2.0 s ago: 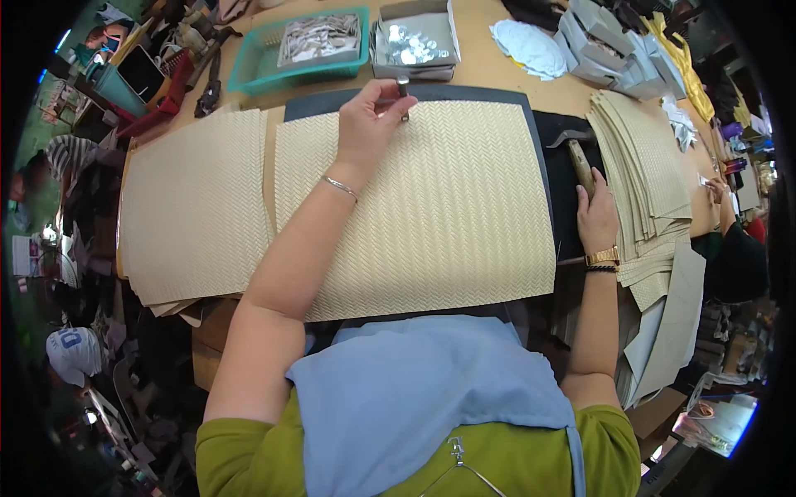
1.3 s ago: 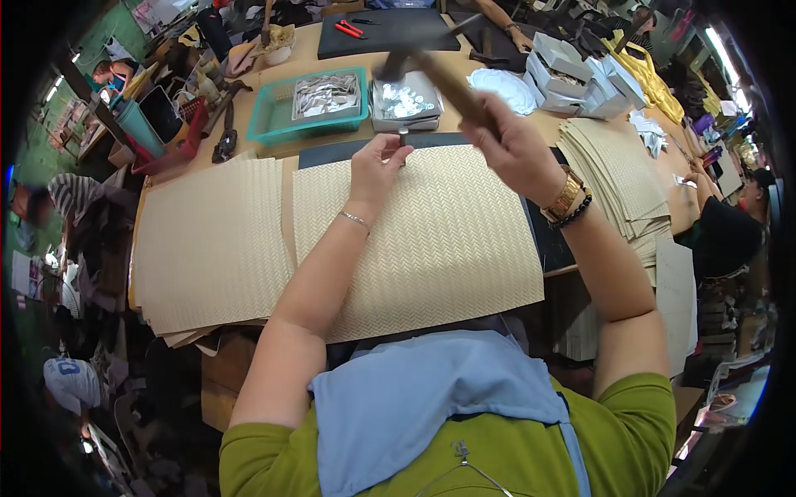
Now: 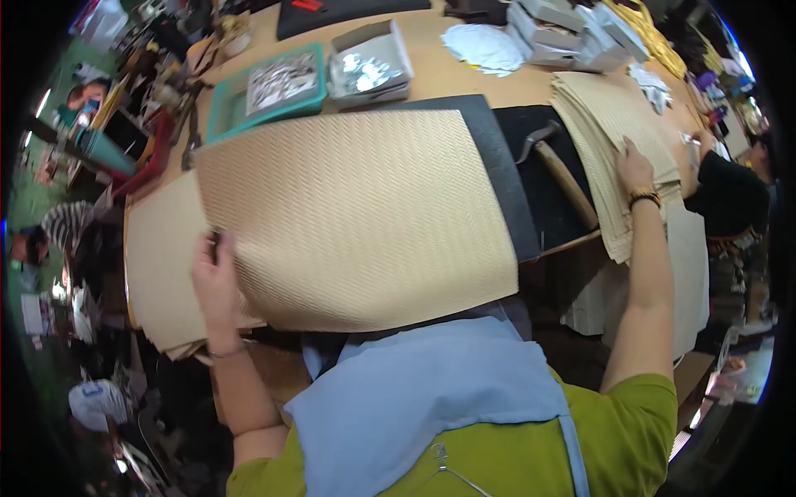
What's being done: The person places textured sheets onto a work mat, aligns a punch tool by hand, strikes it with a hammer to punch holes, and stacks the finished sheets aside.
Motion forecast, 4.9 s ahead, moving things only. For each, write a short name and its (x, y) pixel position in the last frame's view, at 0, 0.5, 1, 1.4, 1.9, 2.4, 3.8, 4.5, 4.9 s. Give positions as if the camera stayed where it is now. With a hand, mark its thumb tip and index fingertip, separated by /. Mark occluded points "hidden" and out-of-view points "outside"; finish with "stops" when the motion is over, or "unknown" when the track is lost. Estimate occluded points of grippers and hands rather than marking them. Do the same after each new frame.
wooden-handled hammer: (558, 171) (558, 171) (558, 171) (558, 171) (558, 171) (558, 171) (552, 158) (375, 25) (381, 111)
metal punch tool: (215, 244) (106, 268) (241, 244) (245, 229) (255, 170) (340, 126) (355, 127) stops
cream woven sheet: (361, 217) (182, 263) stops
cream woven sheet: (628, 124) (487, 153) (363, 227) (371, 224) (381, 225) stops
left hand: (224, 238)/(225, 231) (113, 258)/(110, 260) (256, 238)/(255, 232) (261, 224)/(256, 215) (252, 160)/(262, 149) (340, 128)/(335, 112) (354, 131)/(350, 118) (357, 130)/(352, 115) (355, 130)/(352, 126)
right hand: (614, 148)/(625, 138) (464, 186)/(430, 149) (498, 221)/(511, 183) (508, 220)/(515, 226) (549, 206)/(549, 206) (548, 207)/(550, 211) (564, 179)/(576, 174) (441, 91)/(454, 79) (446, 147)/(453, 131)

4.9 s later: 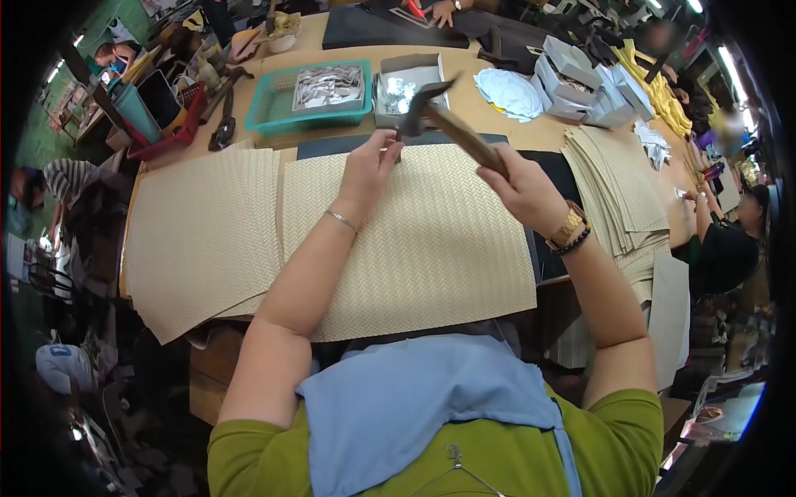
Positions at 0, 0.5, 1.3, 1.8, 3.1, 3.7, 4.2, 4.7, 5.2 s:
wooden-handled hammer: (458, 132) (561, 209) (559, 222) (559, 222) (559, 222) (554, 200) (555, 203) (555, 205) (518, 131)
metal punch tool: (398, 147) (277, 159) (108, 235) (299, 218) (259, 208) (384, 137) (390, 141) (395, 143) (400, 143)
cream woven sheet: (410, 239) (411, 237) (207, 238) (199, 235) stops
cream woven sheet: (628, 178) (628, 178) (615, 181) (447, 227) (409, 236) stops
left hand: (400, 146)/(395, 142) (301, 157)/(287, 168) (116, 229)/(111, 230) (310, 213)/(314, 217) (269, 206)/(271, 201) (382, 134)/(380, 122) (388, 140)/(388, 126) (396, 143)/(394, 128) (402, 144)/(398, 132)
right hand: (482, 174)/(488, 162) (580, 220)/(592, 211) (612, 202)/(610, 194) (458, 232)/(456, 207) (534, 216)/(547, 201) (556, 225)/(568, 218) unknown

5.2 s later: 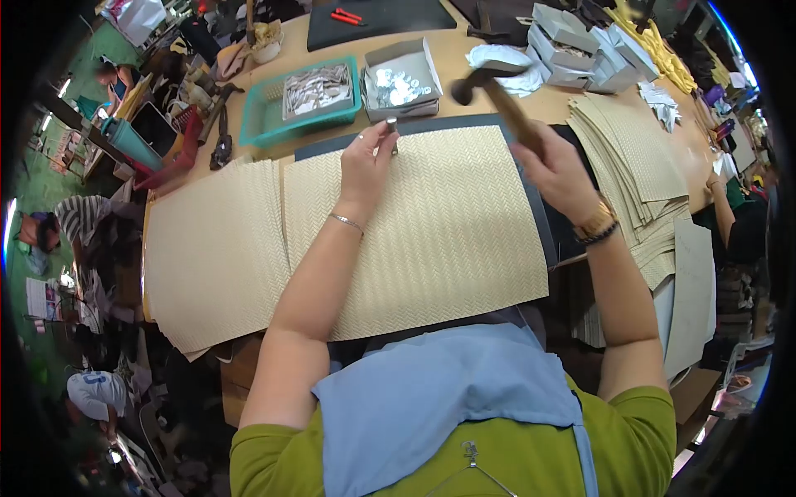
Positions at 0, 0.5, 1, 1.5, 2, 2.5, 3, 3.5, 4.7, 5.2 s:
wooden-handled hammer: (507, 109) (473, 2) (527, 135) (574, 193) (574, 193) (574, 193) (574, 193) (584, 179) (591, 186) (591, 186)
metal punch tool: (393, 137) (391, 135) (382, 137) (269, 213) (149, 241) (223, 246) (235, 235) (175, 276) (290, 241) (286, 251)
cream woven sheet: (418, 230) (418, 230) (418, 230) (414, 230) (315, 234) (234, 253) (219, 254) (215, 253) stops
cream woven sheet: (641, 147) (641, 147) (641, 147) (641, 147) (639, 150) (517, 177) (444, 216) (444, 216) (424, 228) (421, 228)
left hand: (395, 137)/(389, 126) (393, 135)/(388, 126) (376, 129)/(377, 127) (291, 206)/(281, 215) (166, 232)/(166, 227) (217, 225)/(225, 227) (254, 234)/(233, 227) (191, 264)/(171, 262) (310, 239)/(303, 230) (306, 247)/(298, 243)
right hand: (515, 149)/(520, 136) (456, 72)/(463, 61) (528, 164)/(536, 143) (609, 174)/(621, 162) (622, 170)/(626, 161) (468, 215)/(446, 186) (584, 214)/(589, 196) (582, 203)/(587, 186) (537, 213)/(544, 197) (532, 212)/(539, 198)

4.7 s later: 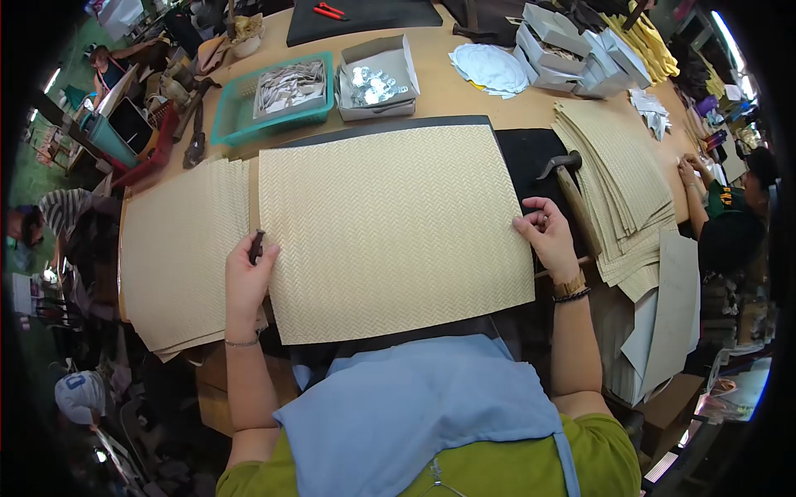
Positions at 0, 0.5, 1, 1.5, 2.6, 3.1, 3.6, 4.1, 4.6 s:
metal punch tool: (256, 246) (251, 256) (233, 234) (287, 226) (322, 123) (346, 129) (364, 129) stops
left hand: (275, 244)/(269, 235) (271, 253)/(265, 249) (239, 239)/(243, 229) (291, 232)/(286, 212) (320, 122)/(316, 110) (348, 131)/(345, 119) (368, 134)/(363, 119) (369, 136)/(364, 119) (372, 137)/(369, 125)
right hand: (514, 222)/(523, 206) (510, 222)/(517, 207) (522, 214)/(525, 208) (523, 214)/(524, 211) (523, 215)/(525, 213) (523, 216)/(525, 213) (523, 217)/(525, 213) (523, 217)/(525, 213) (539, 207)/(552, 191)

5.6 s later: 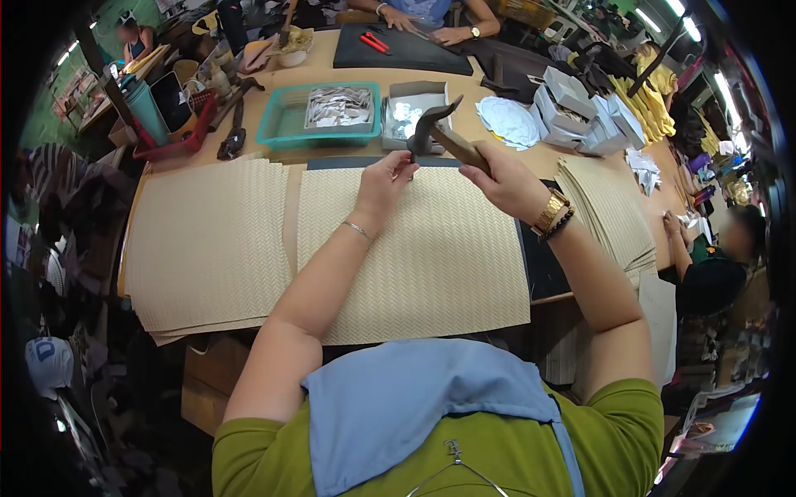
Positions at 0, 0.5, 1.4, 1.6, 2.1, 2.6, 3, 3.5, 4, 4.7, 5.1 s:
wooden-handled hammer: (458, 145) (471, 150) (558, 252) (558, 252) (558, 252) (558, 252) (558, 252) (558, 252) (558, 252) (555, 247) (544, 213)
metal punch tool: (412, 165) (411, 164) (251, 234) (125, 234) (285, 254) (285, 241) (279, 222) (405, 163) (404, 168) (411, 171) (411, 171)
cream woven sheet: (417, 252) (417, 252) (396, 250) (269, 243) (206, 241) stops
cream woven sheet: (618, 209) (618, 209) (616, 212) (607, 209) (425, 255) (398, 260) (404, 256) (411, 256) stops
left hand: (415, 167)/(410, 157) (414, 166)/(409, 160) (258, 230)/(258, 221) (138, 227)/(137, 220) (283, 229)/(288, 236) (307, 237)/(302, 231) (288, 215)/(291, 211) (404, 161)/(402, 148) (405, 168)/(402, 155) (412, 174)/(411, 160) (413, 174)/(411, 160)
right hand: (470, 160)/(475, 153) (477, 179)/(485, 170) (597, 224)/(607, 212) (595, 224)/(595, 214) (413, 261)/(408, 233) (498, 260)/(507, 238) (507, 249)/(518, 231) (511, 248)/(516, 241) (513, 247)/(517, 242) (549, 258)/(560, 246) (540, 238)/(543, 231)

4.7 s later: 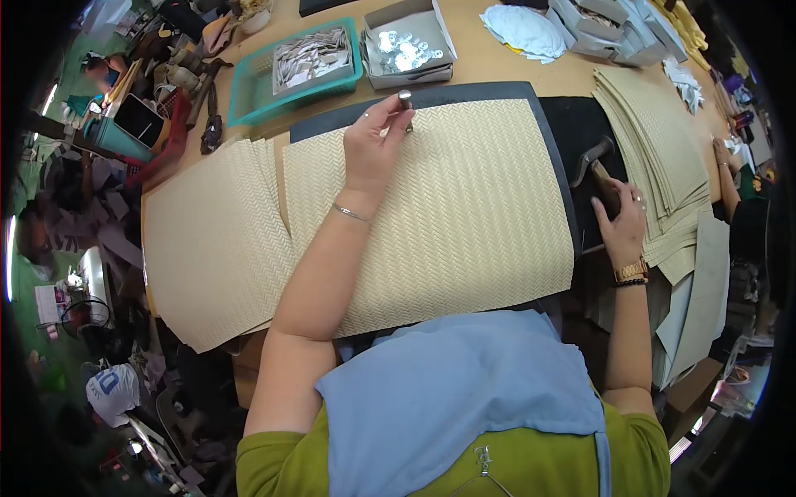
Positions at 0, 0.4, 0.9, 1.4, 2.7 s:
wooden-handled hammer: (604, 181) (588, 142) (482, 45) (528, 93) hidden
metal punch tool: (407, 112) (407, 112) (408, 110) (399, 112) (124, 277)
cream woven sheet: (662, 137) (662, 137) (662, 137) (662, 137) (593, 155)
left hand: (409, 116)/(404, 98) (410, 115)/(404, 98) (411, 114)/(403, 98) (395, 106)/(393, 103) (130, 266)/(130, 268)
right hand: (600, 199)/(611, 183) (587, 179)/(590, 167) (506, 102)/(512, 94) (541, 139)/(547, 123) (538, 163)/(527, 143)

